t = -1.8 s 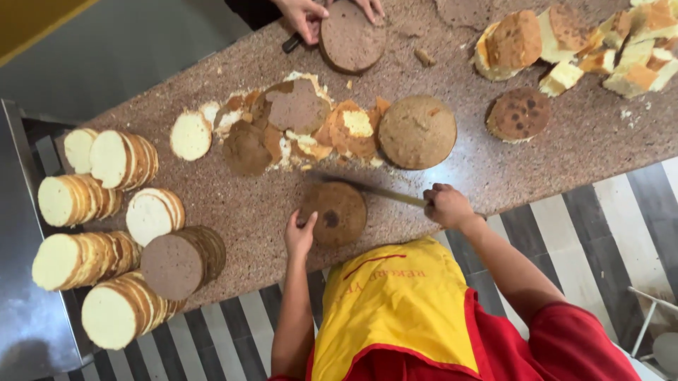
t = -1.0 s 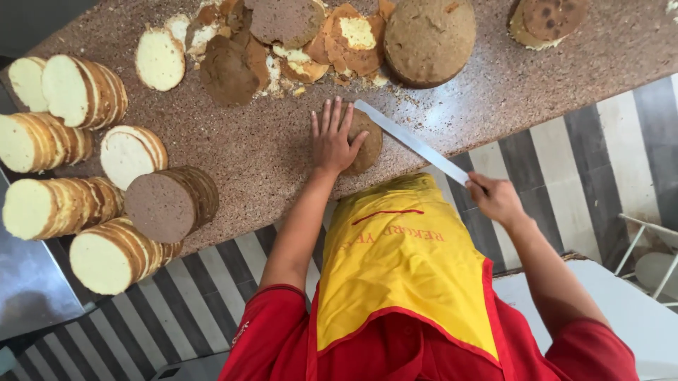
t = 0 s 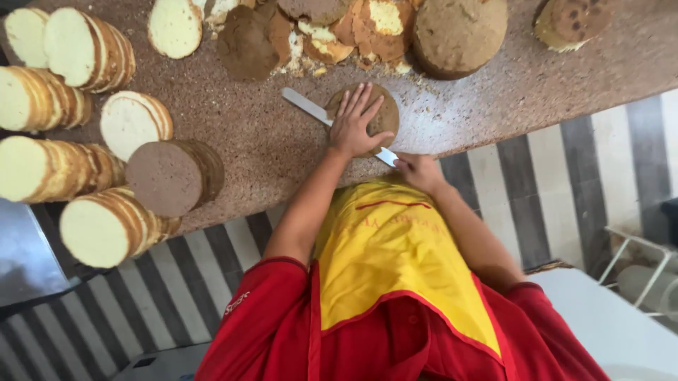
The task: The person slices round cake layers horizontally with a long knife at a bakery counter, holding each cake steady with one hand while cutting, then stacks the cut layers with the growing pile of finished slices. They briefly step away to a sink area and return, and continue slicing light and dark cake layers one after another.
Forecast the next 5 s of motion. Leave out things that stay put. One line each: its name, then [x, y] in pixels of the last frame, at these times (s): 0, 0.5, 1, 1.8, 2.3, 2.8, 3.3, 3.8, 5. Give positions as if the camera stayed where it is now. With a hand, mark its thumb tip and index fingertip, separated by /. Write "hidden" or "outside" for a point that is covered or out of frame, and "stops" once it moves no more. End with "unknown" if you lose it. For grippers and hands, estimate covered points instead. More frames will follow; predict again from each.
long serrated knife: [366, 143] [400, 168] [425, 144] [408, 146] [365, 155] [446, 118] [409, 129] [418, 133] [430, 143]
round chocolate cake: [362, 120] [371, 127] [369, 124] [369, 113] [371, 118] [376, 110] [372, 112] [393, 106] [384, 101]
thin cake crust with dark spot: hidden [310, 68] [278, 43] stops
thin chocolate cake layer: hidden hidden hidden hidden hidden [312, 88] [309, 86] [309, 86] [295, 96]
left hand: [390, 133]/[376, 93] [334, 92]/[331, 71] [394, 112]/[384, 92] [377, 112]/[365, 88] [379, 109]/[354, 88] [334, 97]/[319, 77] [394, 94]/[372, 78] [396, 105]/[384, 78] [285, 92]/[267, 85]
right hand: [404, 168]/[401, 159] [430, 175]/[429, 166] [452, 177]/[450, 174] [432, 167]/[430, 160] [398, 173]/[395, 167] [472, 157]/[473, 152] [435, 160]/[434, 154] [440, 149]/[439, 146] [467, 180]/[469, 177]

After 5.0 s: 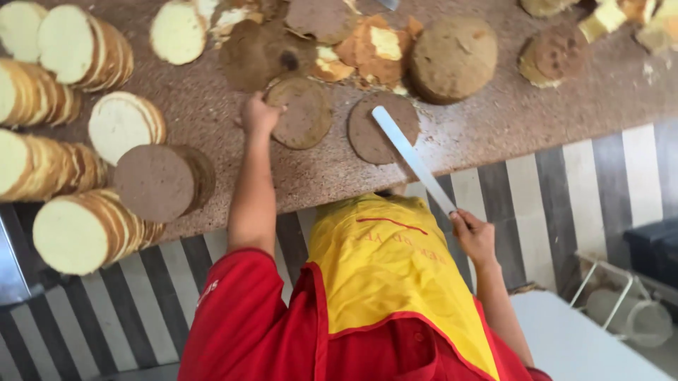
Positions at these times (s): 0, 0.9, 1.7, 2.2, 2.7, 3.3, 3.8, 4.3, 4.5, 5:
long serrated knife: [422, 174] [446, 178] [447, 180] [441, 179] [440, 182] [372, 170] [340, 114] [350, 141] [360, 147] [377, 161]
round chocolate cake: [382, 128] [376, 128] [376, 115] [381, 117] [388, 131] [195, 153] [108, 198] [108, 185] [95, 180] [94, 181]
round chocolate cake: [454, 57] [454, 57] [454, 57] [454, 57] [454, 57] [454, 57] [454, 57] [454, 57] [454, 57] [439, 65]
left hand: [286, 105]/[268, 94] [346, 145]/[357, 143] [348, 104]/[351, 89] [369, 92]/[356, 76] [378, 128]/[369, 105] [182, 176]/[189, 166] [105, 206]/[107, 194] [196, 168]/[192, 158] [172, 165]/[171, 158] [428, 78]/[406, 69]
right hand: [453, 214]/[454, 211] [453, 227]/[458, 226] [453, 228]/[458, 227] [454, 227]/[449, 227] [459, 220]/[447, 219] [415, 199]/[412, 193] [372, 130]/[366, 126] [378, 160]/[374, 149] [385, 166]/[382, 154] [402, 189]/[402, 175]

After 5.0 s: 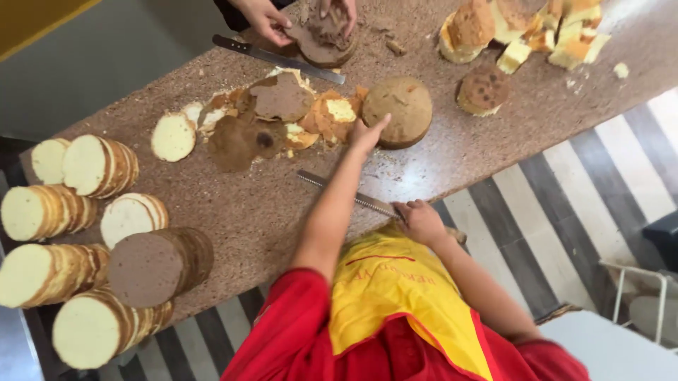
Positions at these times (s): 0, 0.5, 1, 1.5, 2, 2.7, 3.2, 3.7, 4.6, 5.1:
long serrated knife: [369, 202] [398, 202] [368, 202] [361, 224] [328, 234] [371, 215] [340, 211] [331, 216] [374, 199] [367, 222]
round chocolate cake: [398, 109] [317, 182] [308, 195] [310, 191] [315, 198] [305, 196] [309, 191] [314, 191] [317, 195] [317, 195]
left hand: [389, 122]/[371, 120] [303, 193]/[285, 177] [330, 197]/[303, 168] [331, 194]/[302, 170] [332, 194]/[309, 174] [328, 191]/[319, 166] [309, 175]/[287, 169] [316, 188]/[301, 171] [332, 190]/[319, 163] [326, 169]/[304, 162]
right hand: [399, 221]/[395, 209] [425, 229]/[429, 221] [404, 229]/[404, 223] [381, 239]/[380, 234] [352, 245]/[350, 239] [397, 234]/[397, 233] [360, 228]/[359, 223] [359, 229]/[360, 223] [408, 225]/[410, 224] [388, 238]/[387, 232]

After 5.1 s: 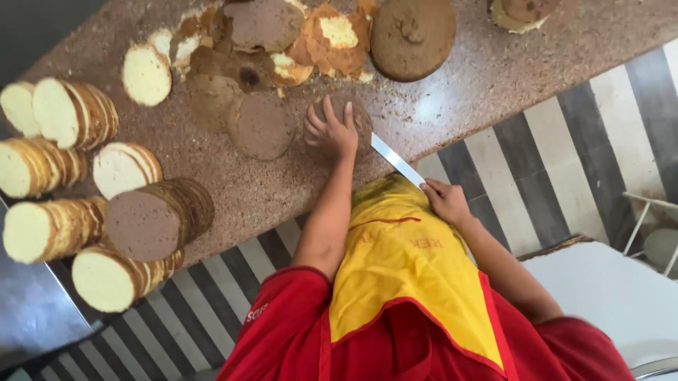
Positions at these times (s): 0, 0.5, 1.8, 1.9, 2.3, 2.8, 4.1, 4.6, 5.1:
long serrated knife: [394, 159] [393, 159] [399, 142] [417, 135] [435, 127] [426, 149] [376, 165] [379, 106] [449, 114]
round chocolate cake: [339, 129] [348, 126] [352, 119] [352, 119] [343, 120] [349, 122] [164, 217] [148, 223] [93, 250]
thin chocolate cake layer: [262, 125] [262, 125] [277, 115] [278, 113] hidden hidden hidden hidden hidden
small light cake with spotted brown top: [524, 12] [524, 12] [524, 12] [524, 12] [524, 12] [524, 12] [524, 12] [524, 12] outside
left hand: [349, 98]/[323, 90] [354, 122]/[337, 100] [262, 114]/[246, 110] [271, 111]/[258, 109] [344, 155]/[344, 151] [349, 148]/[326, 131] [140, 244]/[133, 227] [114, 180]/[99, 169] outside
right hand: [417, 176]/[416, 170] [412, 172]/[413, 167] [440, 179]/[439, 178] [453, 175]/[452, 173] [464, 171]/[462, 170] [448, 189]/[448, 190] [410, 163]/[397, 155] [407, 116]/[405, 111] [480, 144]/[483, 130]

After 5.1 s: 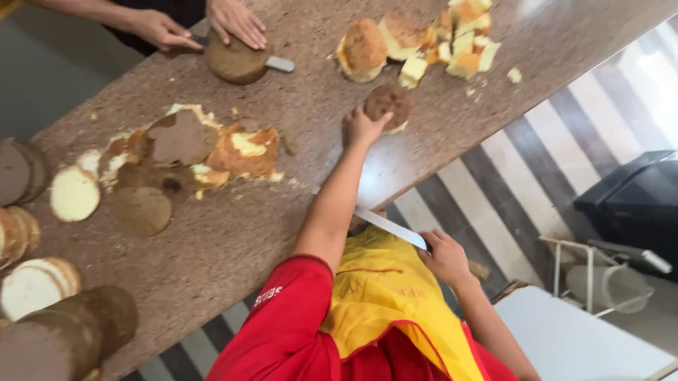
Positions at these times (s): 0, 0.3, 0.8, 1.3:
long serrated knife: [388, 225] [453, 209] [363, 218] [363, 247]
small light cake with spotted brown top: [387, 108] [369, 139] [300, 236] [292, 240]
left hand: [389, 120]/[360, 109] [368, 146]/[341, 139] [310, 233]/[284, 212] [314, 240]/[293, 215]
right hand: [419, 252]/[420, 237] [477, 248]/[483, 236] [402, 237]/[398, 230] [397, 269]/[394, 263]

